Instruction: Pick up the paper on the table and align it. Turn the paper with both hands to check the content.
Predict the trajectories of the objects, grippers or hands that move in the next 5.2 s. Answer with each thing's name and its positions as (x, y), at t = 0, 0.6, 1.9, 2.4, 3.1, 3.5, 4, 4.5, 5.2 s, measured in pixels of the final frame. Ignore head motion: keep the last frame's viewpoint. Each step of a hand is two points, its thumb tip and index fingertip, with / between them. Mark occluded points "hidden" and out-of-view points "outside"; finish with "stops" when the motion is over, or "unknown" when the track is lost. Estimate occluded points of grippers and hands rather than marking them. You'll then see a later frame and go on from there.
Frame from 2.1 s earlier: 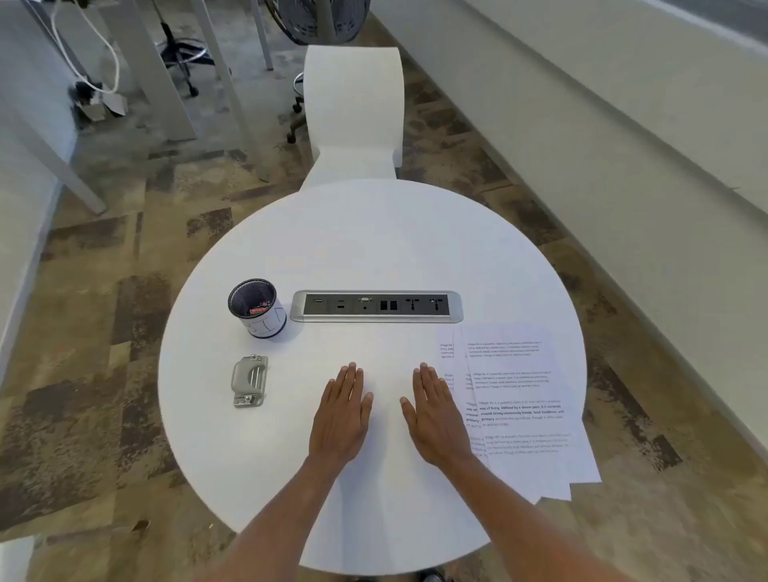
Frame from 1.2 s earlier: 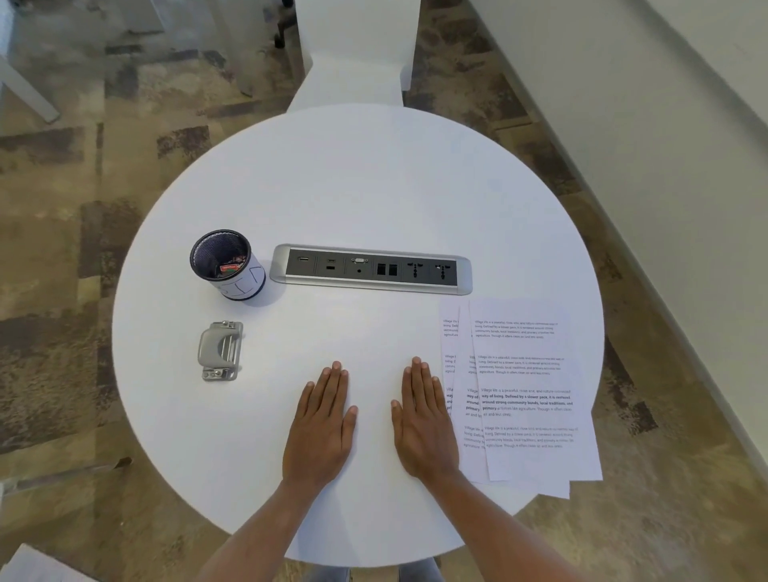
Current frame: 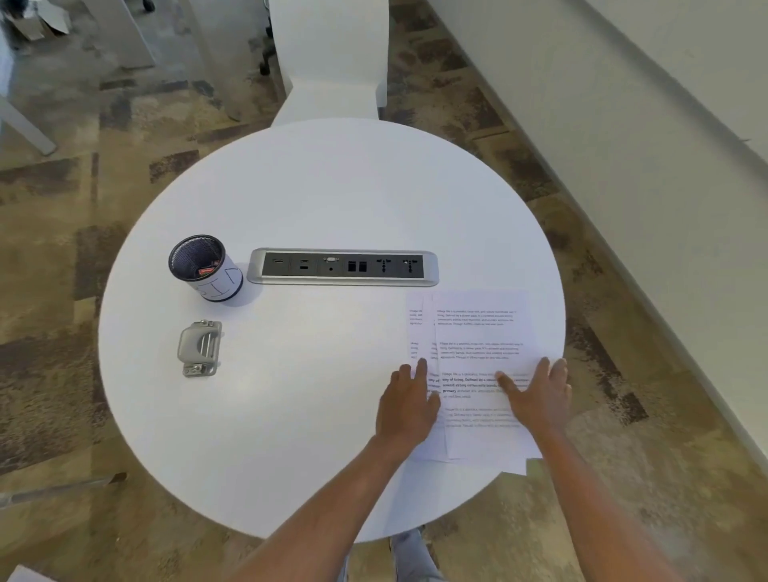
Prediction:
stack of printed paper sheets: (475, 377) (463, 385) (402, 299) (396, 349) (397, 335) (406, 306) (399, 290) (400, 291) (409, 333)
left hand: (434, 391)/(419, 358) (443, 364)/(440, 354) (364, 301)/(361, 287) (356, 326)/(357, 319) (351, 312)/(354, 315) (307, 326)/(321, 296) (319, 299)/(323, 281) (321, 314)/(324, 301) (345, 274)/(353, 272)
right hand: (499, 374)/(545, 362) (473, 370)/(508, 357) (431, 306)/(427, 314) (430, 325)/(425, 328) (471, 307)/(464, 279) (477, 302)/(472, 282) (465, 294)/(464, 273) (456, 314)/(454, 299) (448, 317)/(447, 269)

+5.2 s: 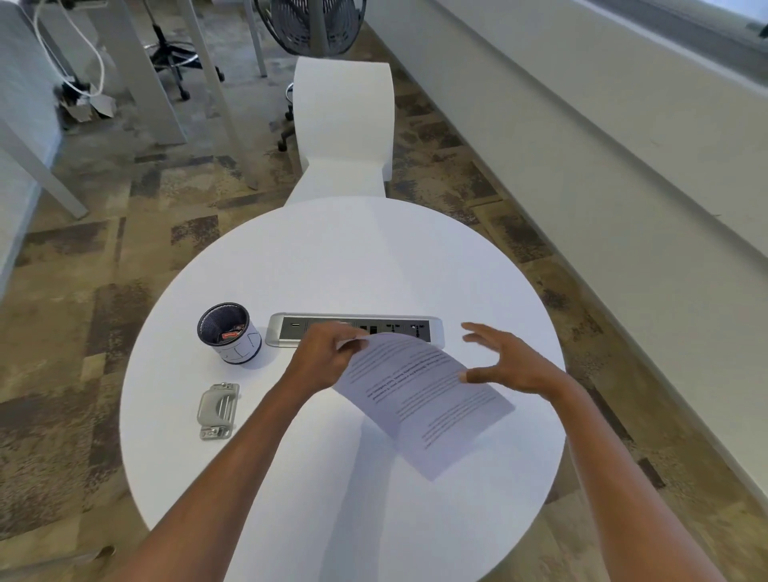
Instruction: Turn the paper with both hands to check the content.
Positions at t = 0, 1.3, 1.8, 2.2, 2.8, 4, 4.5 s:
stack of printed paper sheets: (420, 398) (418, 357) (424, 357) (419, 381) (420, 372) (411, 363) (417, 386)
left hand: (362, 343)/(370, 341) (368, 361)/(370, 347) (367, 366)/(367, 352) (372, 347)/(378, 343) (361, 355)/(362, 345) (337, 378)/(339, 363) (346, 372)/(352, 368)
right hand: (456, 384)/(454, 338) (450, 384)/(446, 358) (450, 389)/(444, 369) (462, 372)/(461, 351) (491, 353)/(493, 358) (473, 383)/(471, 365) (477, 384)/(479, 365)

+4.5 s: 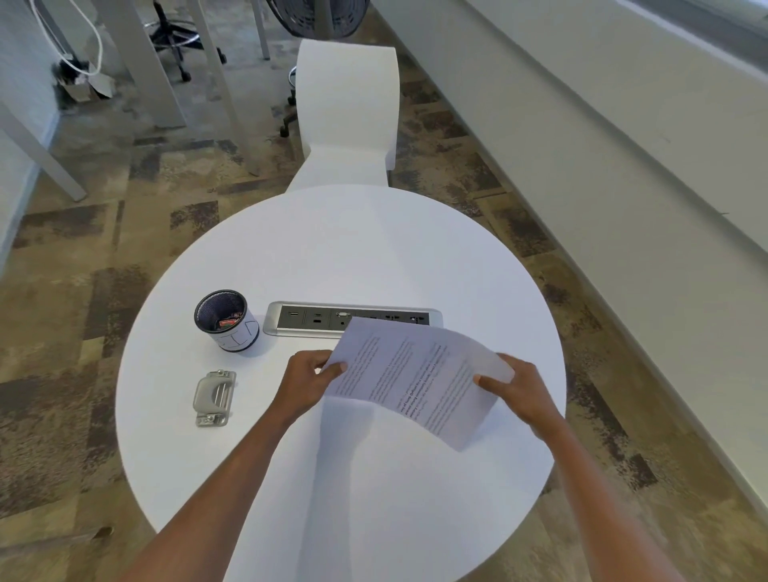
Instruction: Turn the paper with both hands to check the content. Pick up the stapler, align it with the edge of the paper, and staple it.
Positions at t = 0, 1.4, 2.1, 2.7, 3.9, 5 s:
stack of printed paper sheets: (415, 378) (414, 365) (409, 365) (397, 371) (442, 412) (397, 428)
grey metal hole punch: (214, 397) (214, 397) (214, 397) (214, 397) (315, 404) (326, 412)
left hand: (344, 363)/(350, 359) (357, 380)/(361, 380) (354, 377)/(360, 368) (318, 391)/(322, 390) (308, 394)/(309, 400) (318, 406)/(315, 418)
right hand: (476, 378)/(478, 359) (442, 395)/(438, 380) (444, 393)/(440, 385) (423, 388)/(421, 385) (463, 428)/(461, 426) (419, 433)/(418, 431)

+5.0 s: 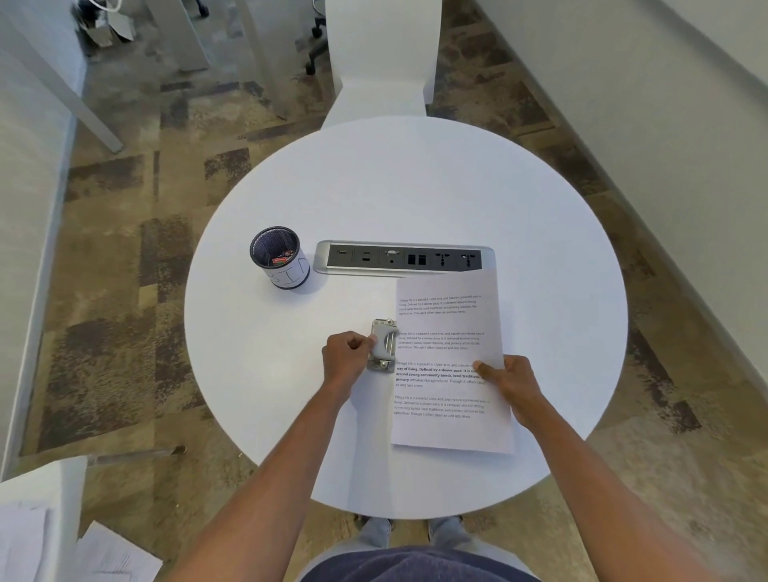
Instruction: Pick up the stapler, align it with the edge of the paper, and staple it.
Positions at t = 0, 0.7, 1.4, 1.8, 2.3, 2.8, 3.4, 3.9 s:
stack of printed paper sheets: (451, 361) (436, 360) (432, 355) (431, 355) (432, 356) (431, 359) (439, 355) (441, 357)
grey metal hole punch: (383, 344) (382, 344) (379, 342) (377, 344) (376, 344) (377, 344) (343, 339) (279, 336)
left hand: (373, 339)/(371, 350) (375, 338)/(371, 346) (374, 338)/(352, 360) (374, 337)/(350, 362) (375, 336)/(351, 358) (371, 339)/(372, 343) (335, 334)/(336, 336) (269, 330)/(270, 330)
right hand: (474, 366)/(472, 365) (458, 364)/(457, 361) (455, 361)/(454, 358) (453, 361)/(453, 359) (453, 361)/(454, 359) (453, 363)/(454, 360) (459, 360)/(458, 357) (463, 362)/(462, 358)

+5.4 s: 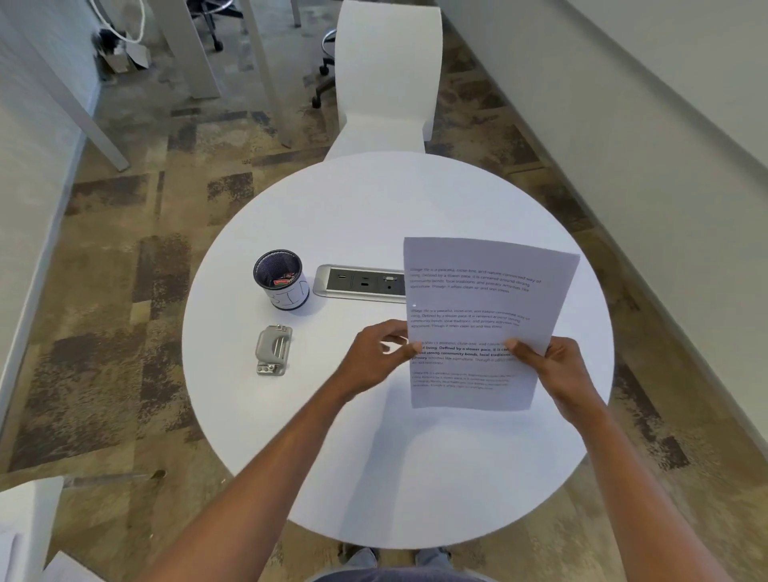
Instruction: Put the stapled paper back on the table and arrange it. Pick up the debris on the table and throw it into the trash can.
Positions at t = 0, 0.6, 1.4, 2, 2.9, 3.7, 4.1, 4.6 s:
stack of printed paper sheets: (480, 324) (515, 322) (492, 316) (523, 333) (533, 392) (518, 379) stops
left hand: (418, 343)/(417, 332) (457, 326)/(464, 321) (441, 328)/(439, 319) (475, 337)/(475, 343) (477, 391)/(479, 394) (428, 384)/(431, 388) (376, 403)/(368, 397) (371, 393)/(373, 398)
right hand: (510, 343)/(501, 339) (543, 343)/(542, 321) (525, 347)/(516, 334) (566, 351)/(565, 345) (571, 404)/(571, 403) (560, 356)/(555, 363) (417, 358)/(413, 353) (388, 349)/(393, 360)

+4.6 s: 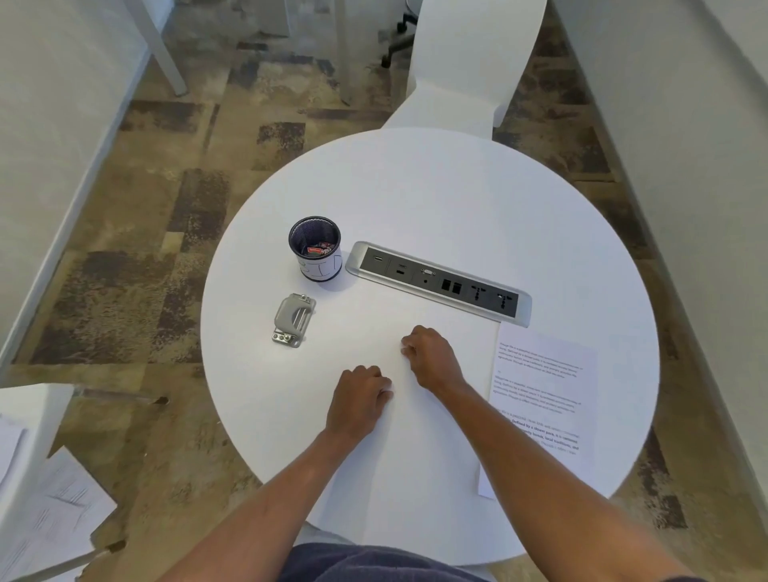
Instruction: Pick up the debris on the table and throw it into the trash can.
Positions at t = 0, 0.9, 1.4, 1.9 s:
left hand: (384, 389)/(384, 395) (380, 391)/(382, 397) (318, 282)/(321, 287) (293, 226)/(298, 229)
right hand: (411, 348)/(413, 361) (413, 364)/(412, 357) (361, 322)/(359, 326) (327, 227)/(320, 230)

